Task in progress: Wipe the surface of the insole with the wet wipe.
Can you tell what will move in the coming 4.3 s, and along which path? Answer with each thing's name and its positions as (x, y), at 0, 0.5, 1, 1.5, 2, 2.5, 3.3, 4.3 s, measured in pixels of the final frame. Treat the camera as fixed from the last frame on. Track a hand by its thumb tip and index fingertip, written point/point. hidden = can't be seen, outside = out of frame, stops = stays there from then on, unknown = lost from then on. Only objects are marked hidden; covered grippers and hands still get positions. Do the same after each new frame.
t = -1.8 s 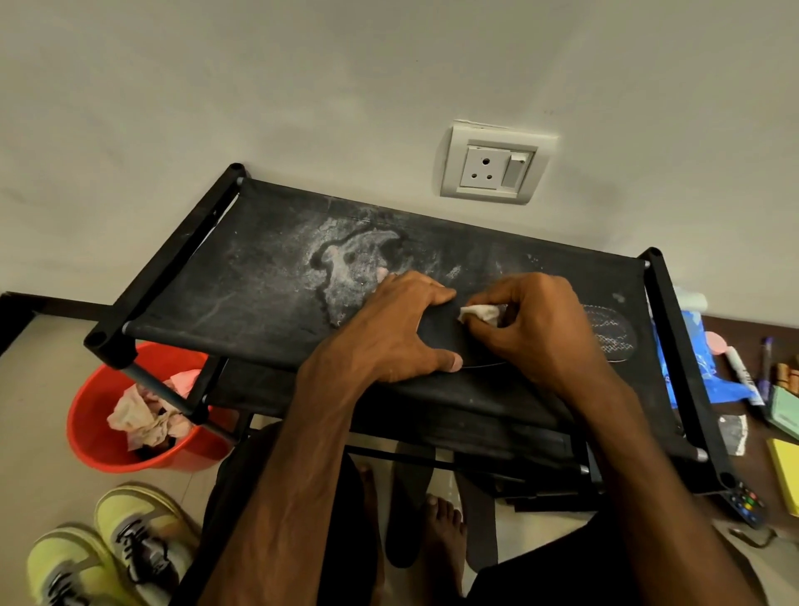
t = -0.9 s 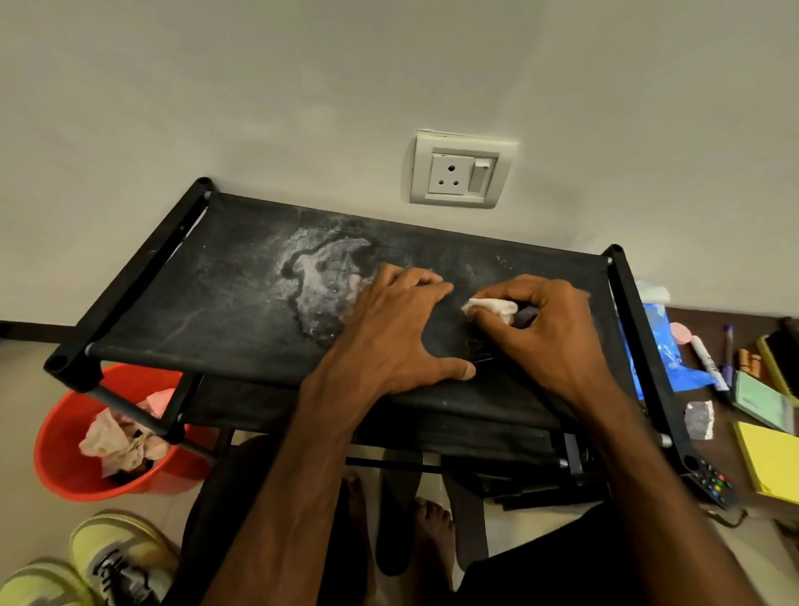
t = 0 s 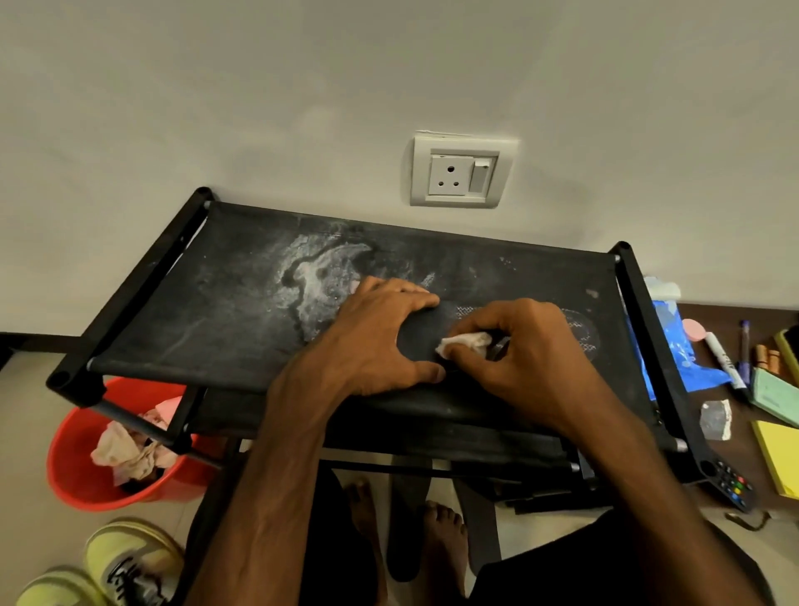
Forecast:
crumpled white wet wipe: (466, 342) (493, 357) (486, 356) (465, 315) (459, 317) (454, 357) (453, 296) (499, 297)
left hand: (447, 372)/(439, 290) (450, 370)/(440, 285) (447, 372)/(437, 286) (446, 374)/(431, 276) (445, 376)/(428, 275) (446, 378)/(427, 276) (444, 375)/(417, 268) (456, 365)/(431, 276)
right hand: (451, 347)/(450, 344) (479, 354)/(479, 357) (469, 354)/(472, 362) (454, 312)/(460, 319) (445, 314)/(444, 312) (438, 357)/(431, 353) (439, 293)/(439, 290) (482, 298)/(480, 291)

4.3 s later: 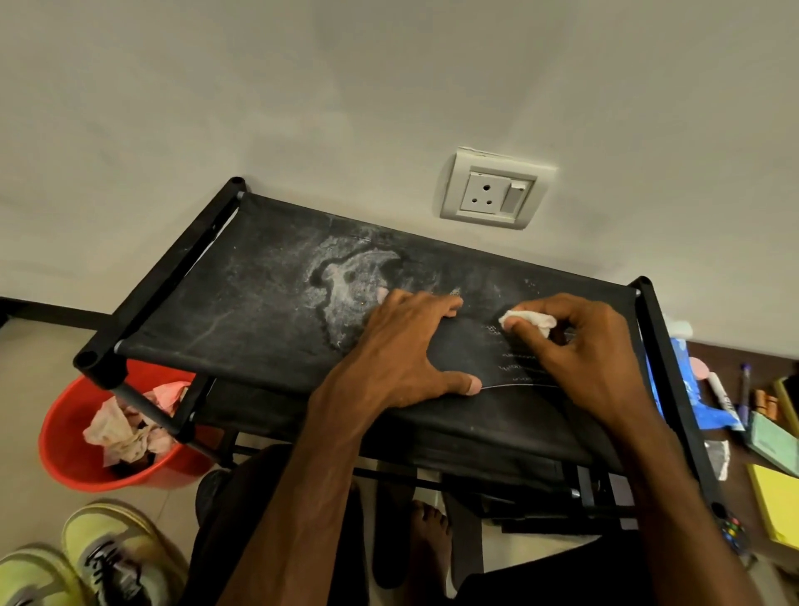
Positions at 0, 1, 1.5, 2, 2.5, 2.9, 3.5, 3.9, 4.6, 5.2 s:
crumpled white wet wipe: (529, 321) (502, 369) (495, 341) (506, 318) (505, 352) (485, 367) (558, 314) (533, 320) (511, 319) (523, 382)
left hand: (482, 384)/(463, 293) (484, 384)/(478, 300) (482, 385)/(473, 300) (482, 387)/(477, 303) (482, 386)/(473, 300) (480, 391)/(471, 301) (496, 382)/(476, 294) (501, 389)/(486, 307) stops
right hand: (513, 320)/(511, 313) (487, 375)/(482, 371) (482, 343)/(478, 341) (492, 314)/(495, 316) (488, 353)/(488, 351) (471, 376)/(467, 370) (542, 310)/(542, 302) (518, 317)/(515, 310) (501, 320)/(495, 311) (506, 389)/(499, 383)

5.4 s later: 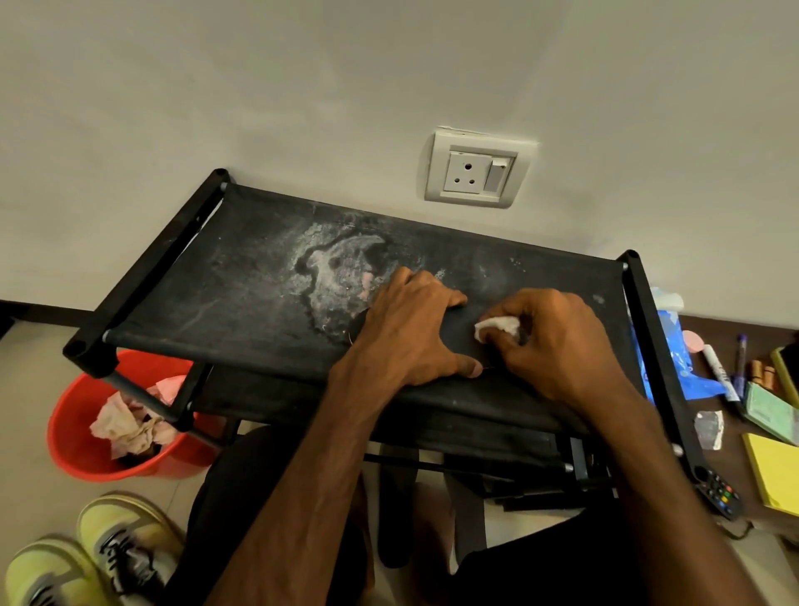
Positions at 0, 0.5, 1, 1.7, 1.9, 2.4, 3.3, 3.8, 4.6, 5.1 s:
crumpled white wet wipe: (498, 326) (500, 352) (495, 298) (547, 293) (539, 295) (504, 312) (501, 321) (505, 303) (511, 340) (506, 315)
left hand: (484, 367)/(463, 290) (484, 371)/(463, 289) (485, 368)/(467, 291) (502, 361)/(488, 285) (498, 365)/(487, 295) (496, 370)/(478, 298) stops
right hand: (487, 330)/(482, 322) (485, 361)/(473, 355) (483, 299)/(482, 290) (534, 289)/(536, 273) (526, 293)/(527, 278) (500, 318)/(482, 308) (500, 329)/(481, 316) (494, 304)/(490, 298) (497, 344)/(496, 335) (495, 318)/(493, 312)

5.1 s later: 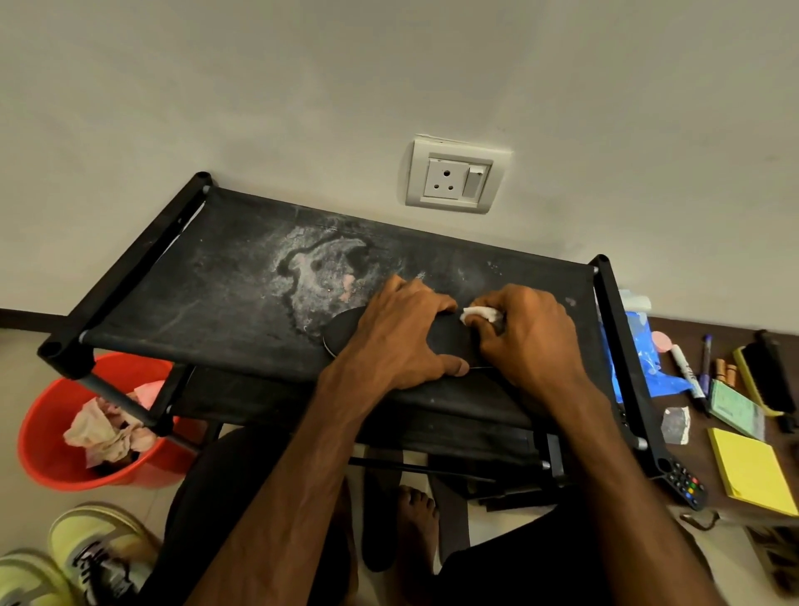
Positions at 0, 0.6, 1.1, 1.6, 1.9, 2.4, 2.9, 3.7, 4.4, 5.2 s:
crumpled white wet wipe: (482, 315) (478, 303) (544, 299) (538, 302) (521, 312) (491, 331) (515, 353) (496, 359) (502, 362) (494, 341)
right hand: (472, 318)/(470, 312) (467, 305)/(467, 295) (527, 295)/(529, 285) (526, 298)/(525, 287) (511, 310)/(508, 300) (476, 327)/(476, 325) (498, 348)/(501, 351) (486, 357)/(486, 366) (486, 363)/(486, 363) (478, 337)/(477, 336)

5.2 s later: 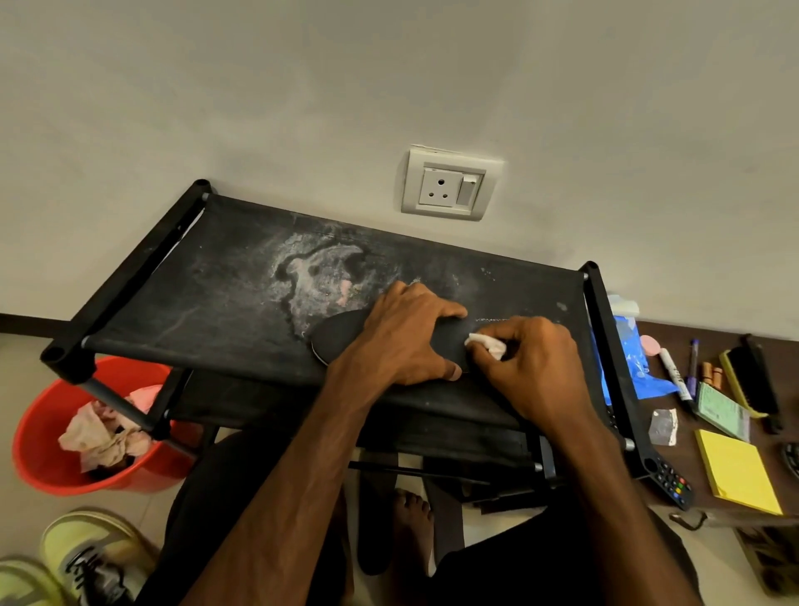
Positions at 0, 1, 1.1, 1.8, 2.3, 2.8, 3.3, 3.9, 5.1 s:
crumpled white wet wipe: (487, 345) (494, 312) (486, 320) (490, 344) (492, 361) (498, 358) (540, 316) (550, 322) (498, 340)
left hand: (464, 373)/(464, 304) (464, 371)/(465, 303) (467, 374)/(466, 306) (462, 370)/(459, 304) (462, 369)/(460, 304) (463, 368)/(460, 305) (454, 368)/(451, 303) (483, 359)/(471, 305) (479, 366)/(467, 302)
right hand: (472, 341)/(471, 340) (483, 308)/(485, 308) (476, 316)/(480, 325) (471, 340)/(475, 339) (475, 359)/(476, 358) (480, 358)/(482, 357) (527, 308)/(528, 304) (537, 316)/(534, 309) (485, 339)/(485, 337)

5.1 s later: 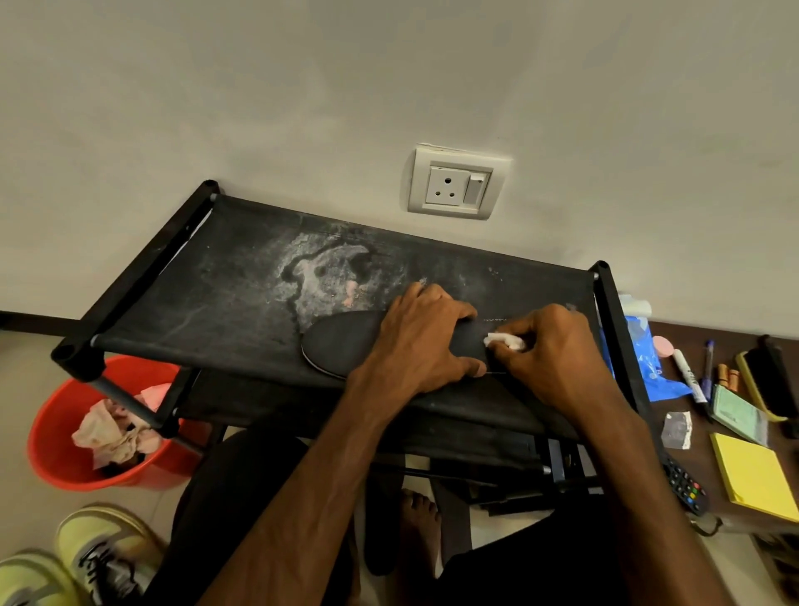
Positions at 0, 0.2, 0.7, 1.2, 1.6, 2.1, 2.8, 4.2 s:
crumpled white wet wipe: (506, 341) (511, 358) (499, 345) (497, 316) (506, 315) (499, 315) (532, 308) (511, 339)
right hand: (493, 341)/(493, 338) (498, 359)/(497, 355) (488, 345)/(486, 344) (485, 313)/(483, 312) (496, 310)/(497, 310) (491, 312)/(490, 312) (517, 301)/(519, 302) (494, 336)/(498, 336)

